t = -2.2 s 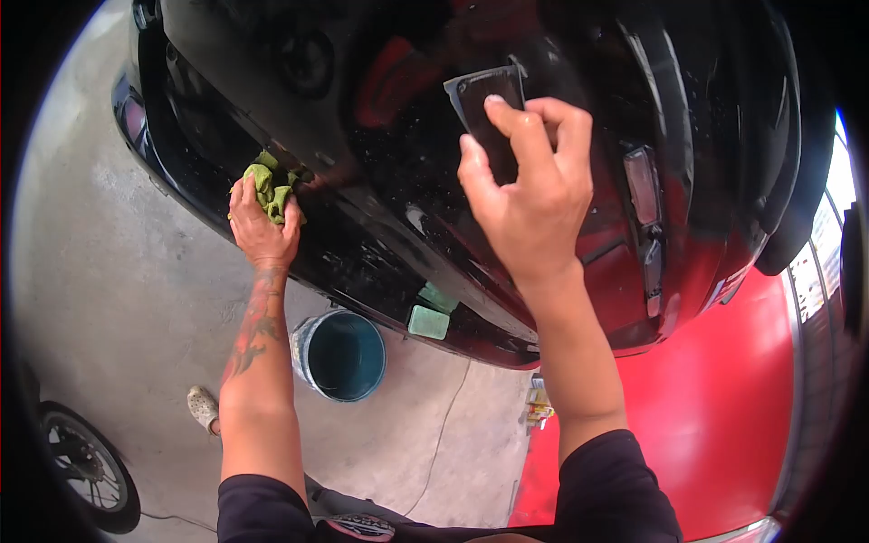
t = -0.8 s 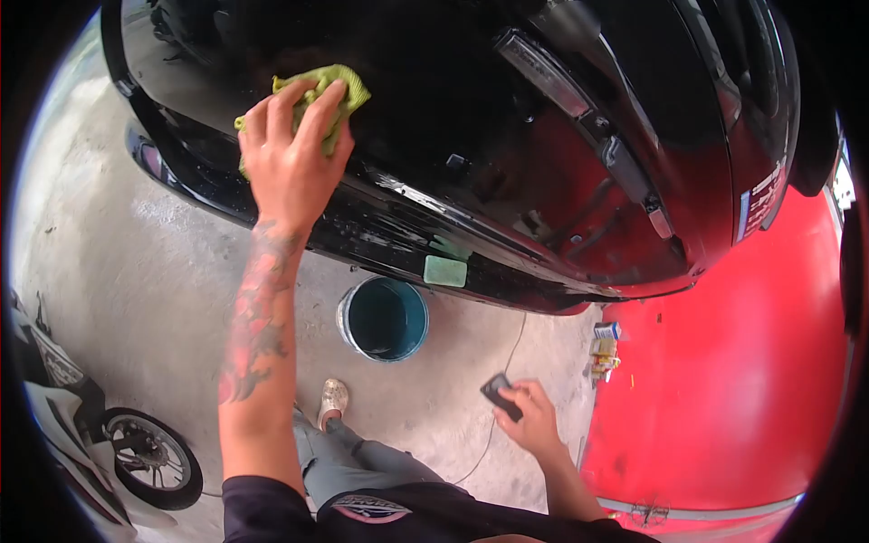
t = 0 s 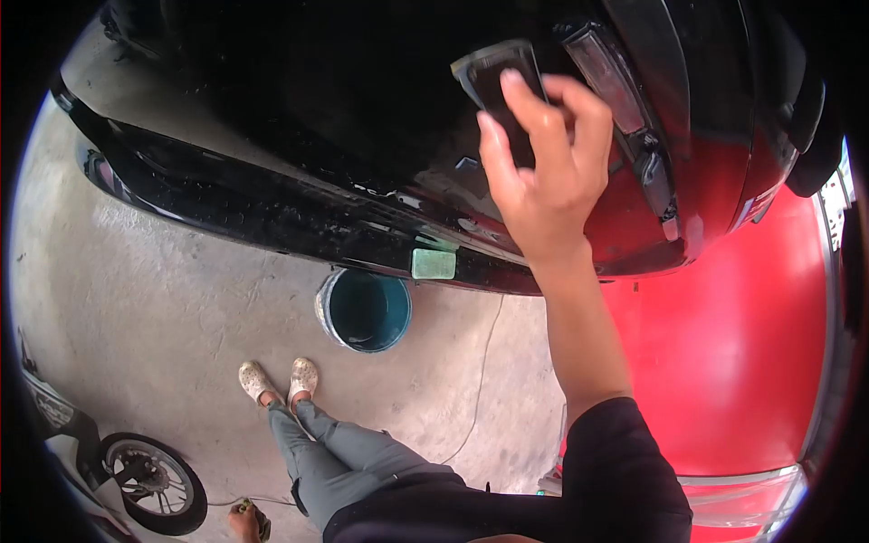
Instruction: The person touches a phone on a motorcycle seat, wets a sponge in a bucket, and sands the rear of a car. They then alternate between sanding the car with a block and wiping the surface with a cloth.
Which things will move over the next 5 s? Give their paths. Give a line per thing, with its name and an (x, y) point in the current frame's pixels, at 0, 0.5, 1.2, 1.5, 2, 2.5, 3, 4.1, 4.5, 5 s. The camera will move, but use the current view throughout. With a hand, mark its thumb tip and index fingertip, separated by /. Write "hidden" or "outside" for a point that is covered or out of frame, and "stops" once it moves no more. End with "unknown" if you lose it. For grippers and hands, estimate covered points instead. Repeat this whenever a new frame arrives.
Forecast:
yellow-green cloth: (254, 520) (233, 479) (260, 492) stops
black sanding block with sandpaper: (506, 95) (500, 90) (459, 77) (479, 137) (424, 93) (374, 36) (345, 78) (330, 87) (327, 107) (359, 45)
left hand: (249, 504)/(242, 504) (227, 469)/(219, 461) (256, 484)/(248, 477) (252, 481)/(245, 474) stops
right hand: (491, 127)/(503, 89) (486, 126)/(489, 86) (466, 120)/(447, 80) (480, 157)/(459, 120) (434, 125)/(400, 84) (385, 82)/(353, 36) (362, 108)/(329, 69) (337, 120)/(313, 79) (340, 132)/(309, 97) (362, 95)/(342, 46)

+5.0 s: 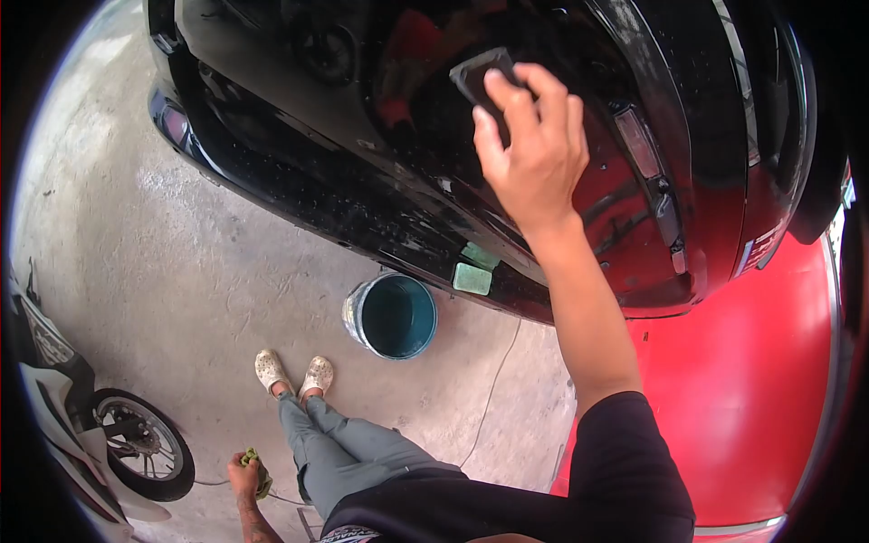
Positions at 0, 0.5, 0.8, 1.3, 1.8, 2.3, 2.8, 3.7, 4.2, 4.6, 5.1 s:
black sanding block with sandpaper: (492, 90) (501, 88) (514, 73) (541, 108) (530, 77) (514, 58) (479, 128) (489, 82) (506, 72) (527, 81) (553, 122)
right hand: (482, 123)/(485, 88) (490, 109)/(502, 72) (499, 95)/(515, 58) (520, 120)/(541, 87) (514, 102)/(533, 65) (507, 91)/(513, 51) (482, 142)/(481, 114) (485, 117)/(487, 80) (496, 103)/(507, 64) (522, 115)/(530, 77) (543, 143)/(553, 109)

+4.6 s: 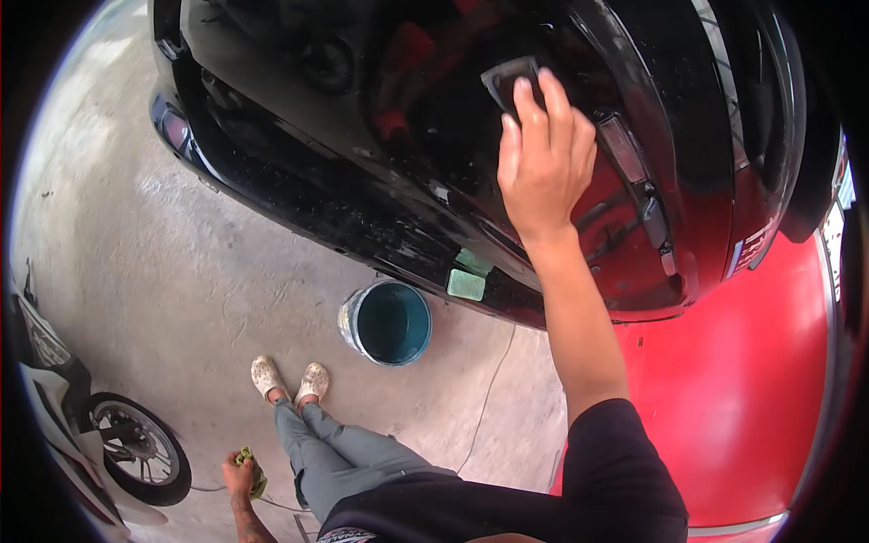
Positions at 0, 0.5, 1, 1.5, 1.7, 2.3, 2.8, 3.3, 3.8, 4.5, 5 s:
black sanding block with sandpaper: (517, 92) (542, 131) (545, 133) (514, 149) (519, 100) (489, 151) (489, 106) (472, 107) (471, 124) (541, 140) (560, 170)
right hand: (513, 124)/(520, 88) (533, 151)/(542, 118) (530, 150)/(544, 118) (511, 164)/(514, 136) (506, 131)/(516, 98) (487, 165)/(488, 136) (482, 137)/(484, 105) (464, 134)/(466, 100) (470, 141)/(474, 105) (529, 156)/(543, 125) (543, 181)/(559, 154)

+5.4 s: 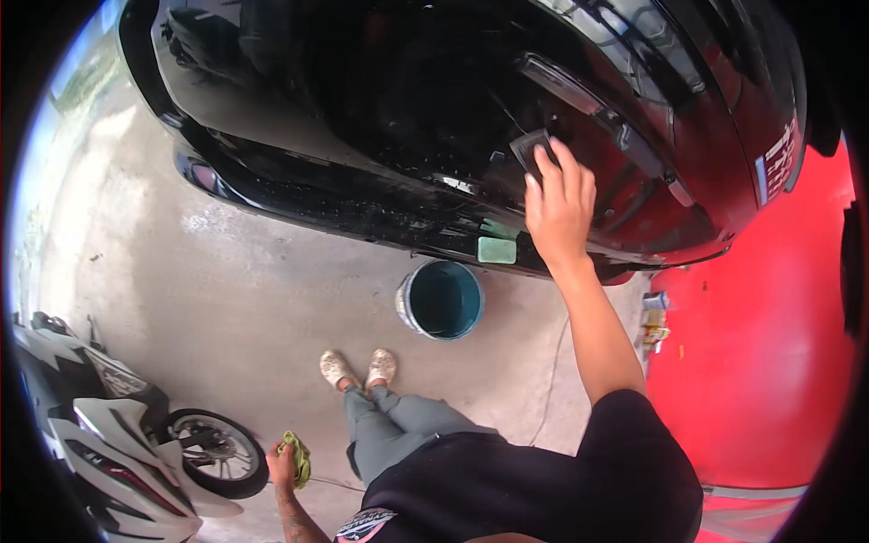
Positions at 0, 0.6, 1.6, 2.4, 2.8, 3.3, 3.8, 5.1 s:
yellow-green cloth: (296, 460) (205, 380) outside outside stops
black sanding block with sandpaper: (536, 156) (486, 310) (425, 120) (471, 140) (476, 128) (448, 123) (415, 105) (457, 80)
left hand: (287, 446)/(286, 441) (193, 367)/(193, 323) outside outside stops
right hand: (531, 179)/(537, 148) (477, 315)/(494, 299) (395, 118)/(437, 125) (447, 132)/(483, 146) (449, 121)/(485, 136) (435, 114)/(475, 126) (398, 97)/(440, 112) (430, 68)/(466, 80)

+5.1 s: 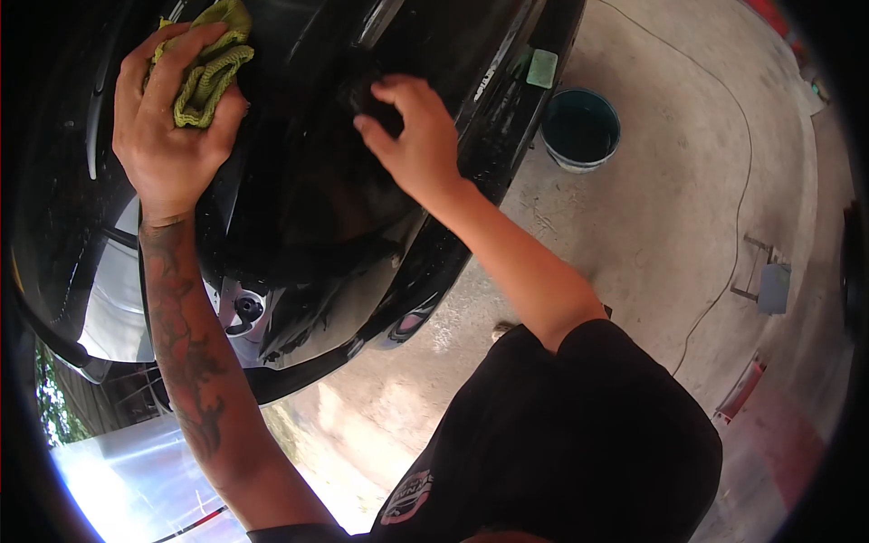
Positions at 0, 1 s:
black sanding block with sandpaper: (373, 106) (359, 145)
right hand: (360, 129)/(374, 99) (357, 168)/(364, 138)

